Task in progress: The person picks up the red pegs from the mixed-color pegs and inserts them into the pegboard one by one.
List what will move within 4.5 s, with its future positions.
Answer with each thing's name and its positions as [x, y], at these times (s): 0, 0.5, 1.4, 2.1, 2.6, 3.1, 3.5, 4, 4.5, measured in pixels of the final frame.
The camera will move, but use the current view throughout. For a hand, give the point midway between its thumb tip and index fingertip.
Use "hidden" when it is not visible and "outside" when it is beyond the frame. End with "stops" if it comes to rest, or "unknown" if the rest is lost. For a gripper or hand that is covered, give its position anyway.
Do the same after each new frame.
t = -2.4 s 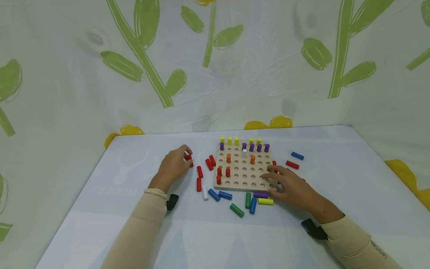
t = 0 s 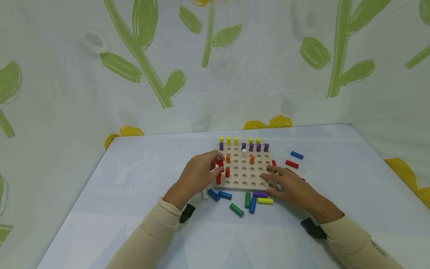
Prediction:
red peg: [221, 165] [226, 171] [227, 177] [227, 178] stops
left hand: [223, 167] [228, 174] [230, 179] [230, 181] [229, 180] [219, 169] [212, 166] [202, 166] [199, 170]

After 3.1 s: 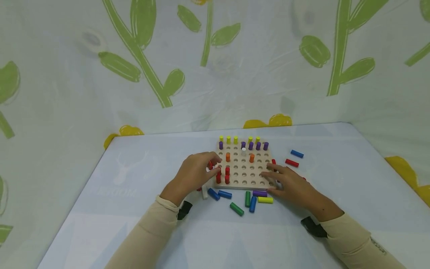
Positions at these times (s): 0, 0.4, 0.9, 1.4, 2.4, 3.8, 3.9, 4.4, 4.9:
left hand: [219, 168] [211, 165] [202, 165] [199, 169] [199, 171] [200, 172] [201, 171] stops

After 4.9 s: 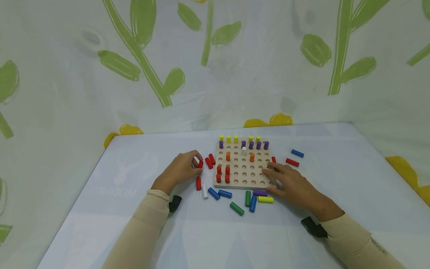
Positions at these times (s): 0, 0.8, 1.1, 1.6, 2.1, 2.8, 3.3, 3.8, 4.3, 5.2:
red peg: [200, 166] [215, 156] [223, 160] [233, 163] [235, 168] [236, 168] [235, 169] stops
left hand: [201, 168] [217, 157] [225, 163] [234, 166] [237, 170] [237, 171] [237, 172] [230, 160] [213, 150] [208, 162]

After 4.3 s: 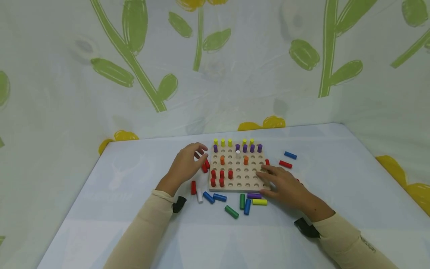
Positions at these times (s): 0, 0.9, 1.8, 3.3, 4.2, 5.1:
red peg: [204, 167] [204, 167] [203, 166] [204, 165] [208, 158] [223, 167]
left hand: [207, 154] [202, 166] [203, 169] [204, 169] [209, 160] [224, 170]

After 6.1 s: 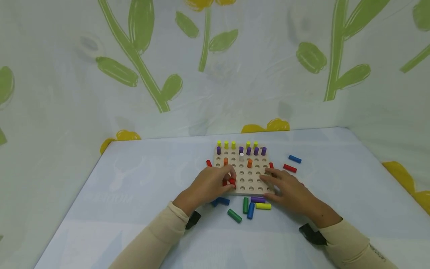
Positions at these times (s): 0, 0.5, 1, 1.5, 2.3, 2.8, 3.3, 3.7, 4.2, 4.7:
left hand: [233, 186] [234, 187] [234, 187] [235, 187] [223, 169] [209, 162] [210, 164] [210, 166] [210, 169] [210, 169]

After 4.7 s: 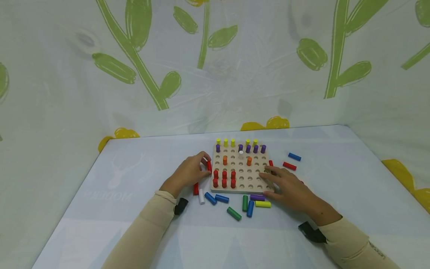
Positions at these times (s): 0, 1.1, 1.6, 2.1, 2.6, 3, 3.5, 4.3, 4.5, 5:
red peg: [209, 166] [208, 160] [220, 157] [234, 162] [242, 166] [242, 169] stops
left hand: [210, 168] [210, 162] [221, 159] [235, 164] [243, 168] [243, 171] stops

